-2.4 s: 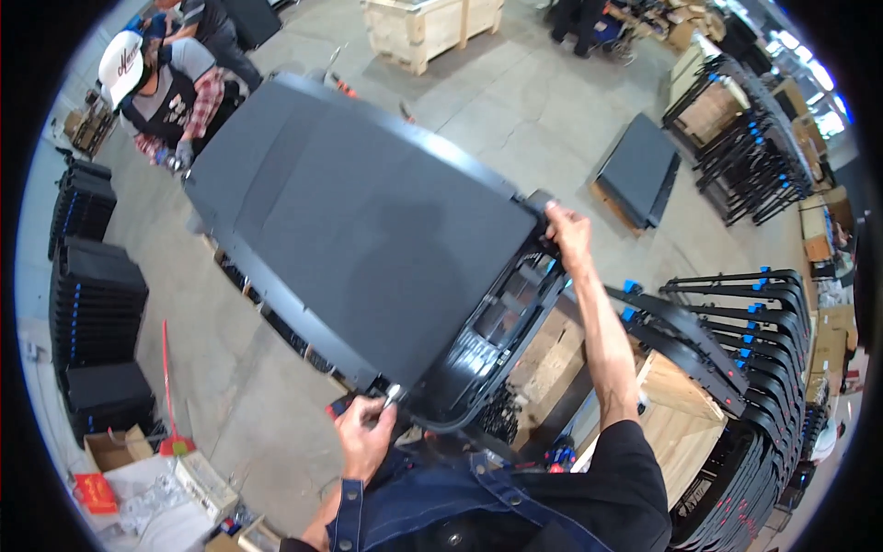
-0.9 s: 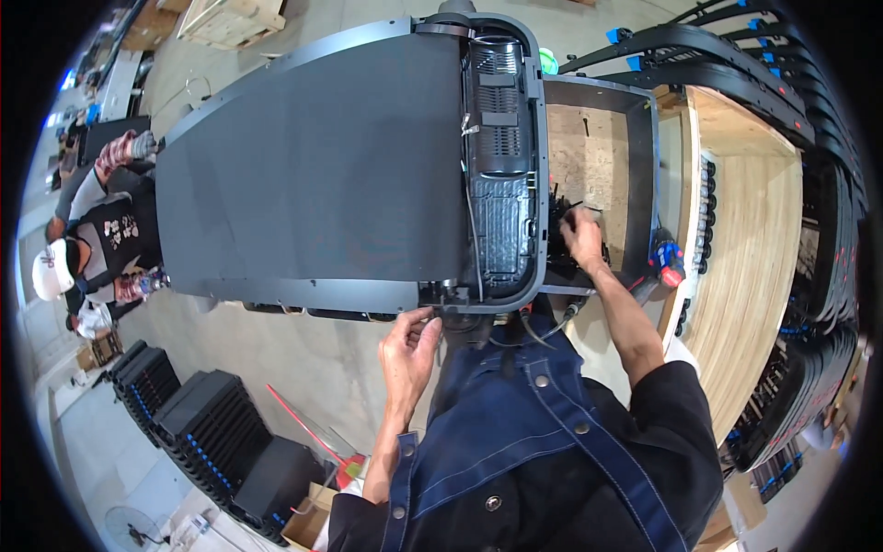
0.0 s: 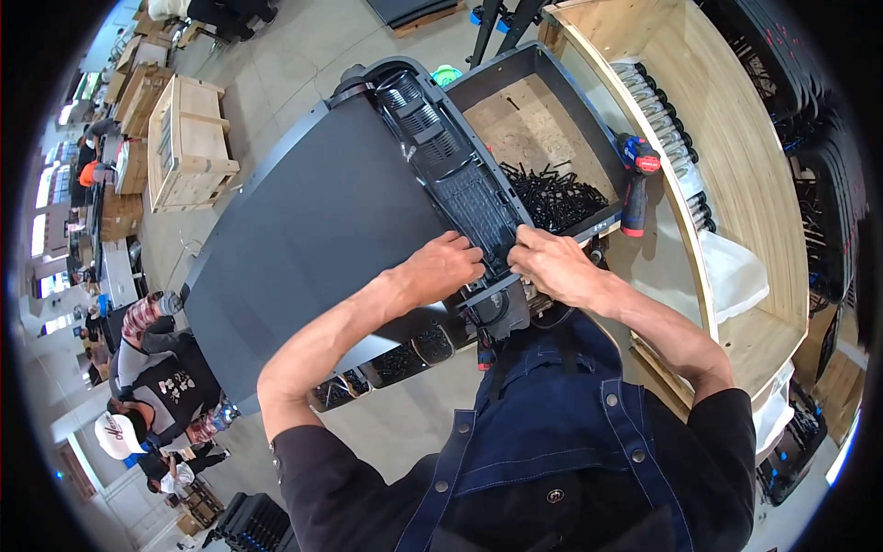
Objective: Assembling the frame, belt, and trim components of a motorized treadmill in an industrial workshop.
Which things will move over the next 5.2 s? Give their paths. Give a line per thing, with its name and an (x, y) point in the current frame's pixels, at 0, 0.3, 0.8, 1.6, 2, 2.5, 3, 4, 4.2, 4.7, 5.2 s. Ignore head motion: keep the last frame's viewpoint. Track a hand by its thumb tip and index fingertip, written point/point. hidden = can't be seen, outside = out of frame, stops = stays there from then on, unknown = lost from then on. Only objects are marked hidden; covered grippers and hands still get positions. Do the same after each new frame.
blue and red cordless drill with long bit: (637, 166) (637, 166) (637, 166) (642, 162) (661, 239) (612, 282) (622, 264) (605, 215) (603, 214) (641, 187) (626, 149)
left hand: (458, 279)/(463, 274) (453, 288)/(468, 279) (456, 295)/(470, 279) (464, 293)/(463, 287) (461, 295)/(461, 292) (461, 296)/(460, 290) (461, 296)/(459, 292) (475, 288)/(486, 259) (426, 243)/(409, 215) (368, 308)/(343, 297) (368, 306)/(341, 296)
right hand: (522, 270)/(525, 265) (511, 272)/(514, 268) (499, 281)/(499, 276) (627, 185)/(643, 174) (635, 265)/(636, 235) (605, 317)/(598, 284) (611, 299)/(605, 269) (607, 259)/(597, 242) (608, 257)/(595, 243) (626, 226)/(617, 196) (616, 164)/(629, 145)

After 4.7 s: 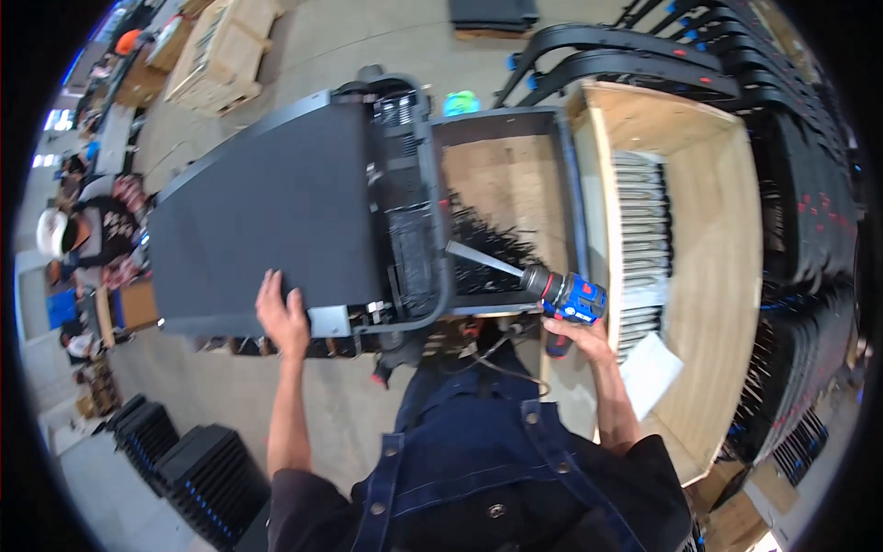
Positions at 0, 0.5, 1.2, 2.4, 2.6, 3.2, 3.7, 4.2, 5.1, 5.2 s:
black treadmill deck with belt: (283, 214) (283, 214) (211, 257) (130, 326) (205, 210) (293, 205) (322, 221) (296, 215) (305, 207) (305, 207)
blue and red cordless drill with long bit: (573, 299) (587, 252) stops
blue and red cordless drill with short bit: (385, 368) (385, 368) (385, 368) (385, 368) (385, 368) (385, 368) (385, 368) (385, 368) (385, 368) (396, 336)
left hand: (294, 292)/(277, 273) (294, 290)/(275, 272) (290, 329)/(272, 296) (96, 354)/(75, 338) (70, 275)/(64, 247) (197, 130)/(193, 142) (197, 210)/(194, 197) (202, 293)/(197, 285) (202, 304)/(198, 299) (227, 322)/(222, 316)
right hand: (546, 323)/(554, 292) (575, 258)/(599, 246) (359, 364)/(366, 350) (188, 397)/(185, 353) (336, 235)/(325, 230) (350, 303)/(338, 288) (357, 287)/(352, 279) (367, 273)/(368, 264) (358, 362)/(372, 341) (388, 356)/(412, 336)

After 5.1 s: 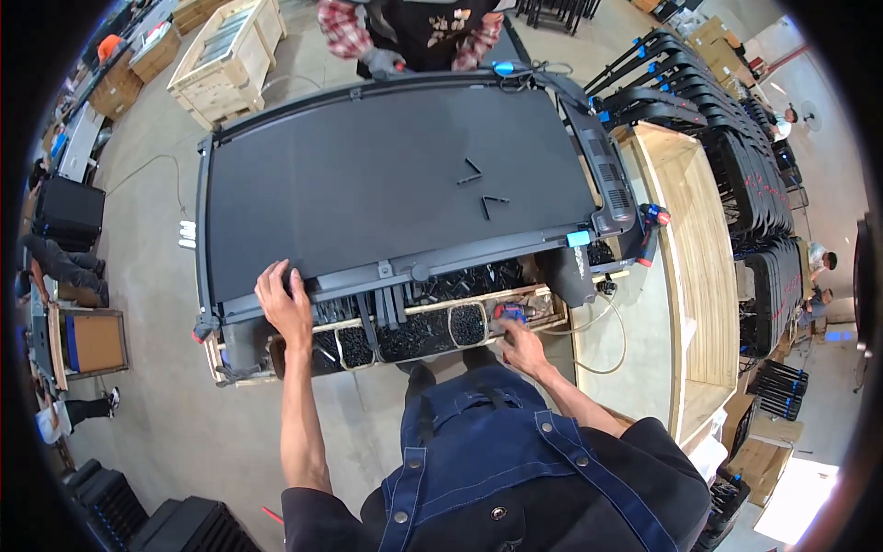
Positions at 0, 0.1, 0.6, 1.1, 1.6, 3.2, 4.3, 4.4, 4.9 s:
blue and red cordless drill with short bit: (510, 315) (513, 316) (530, 337) (550, 328) (562, 305) (608, 279) (586, 236) (587, 235) (583, 248)
small black L-shaped bracket: (490, 203) (490, 203) (490, 203) (490, 203) (490, 203) (531, 233) hidden hidden hidden
left hand: (300, 274)/(294, 266) (355, 295)/(349, 286) (461, 340)/(460, 335) (459, 331)/(458, 330) (483, 298)/(494, 297) (524, 236)/(516, 235) (535, 229)/(534, 220) stops
right hand: (497, 340)/(504, 317) (504, 339)/(524, 315) (545, 349)/(537, 326) (557, 347)/(549, 332) (565, 328)/(557, 314) (604, 297)/(600, 271) (608, 251)/(604, 241) (608, 250)/(604, 240) (607, 247)/(600, 232)

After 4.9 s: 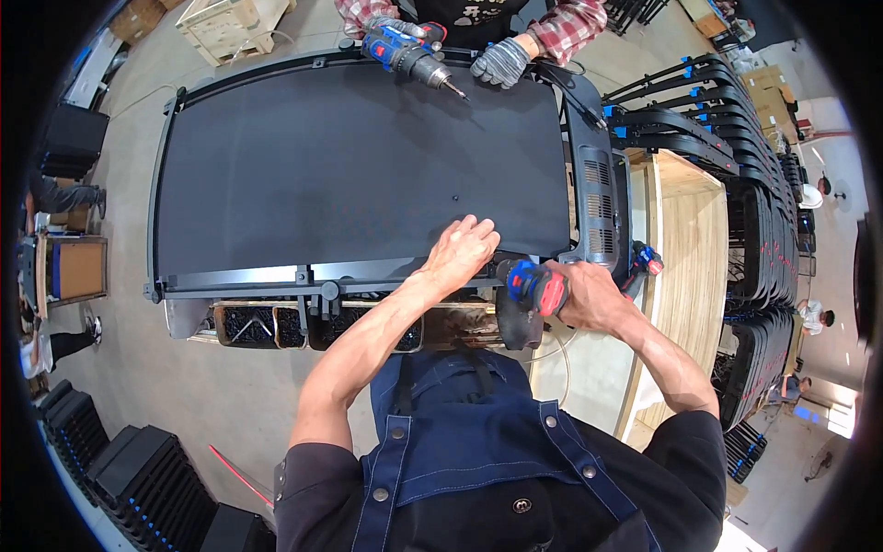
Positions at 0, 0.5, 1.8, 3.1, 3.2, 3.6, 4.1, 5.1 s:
blue and red cordless drill with short bit: (535, 287) (534, 266) (562, 313) (563, 284) (561, 282) (552, 292) (534, 287) (454, 328)
left hand: (487, 252)/(483, 248) (487, 253)/(486, 245) (471, 272)/(480, 278) (511, 289)/(528, 296) (510, 288)/(527, 295) (505, 295)/(524, 305) (461, 328)/(469, 327) (326, 301)/(312, 275)
right hand: (558, 299)/(557, 279) (561, 280)/(552, 261) (546, 345)/(545, 318) (568, 311)/(564, 291) (568, 309)/(564, 290) (566, 308)/(556, 276) (568, 304)/(547, 276) (449, 343)/(462, 329)

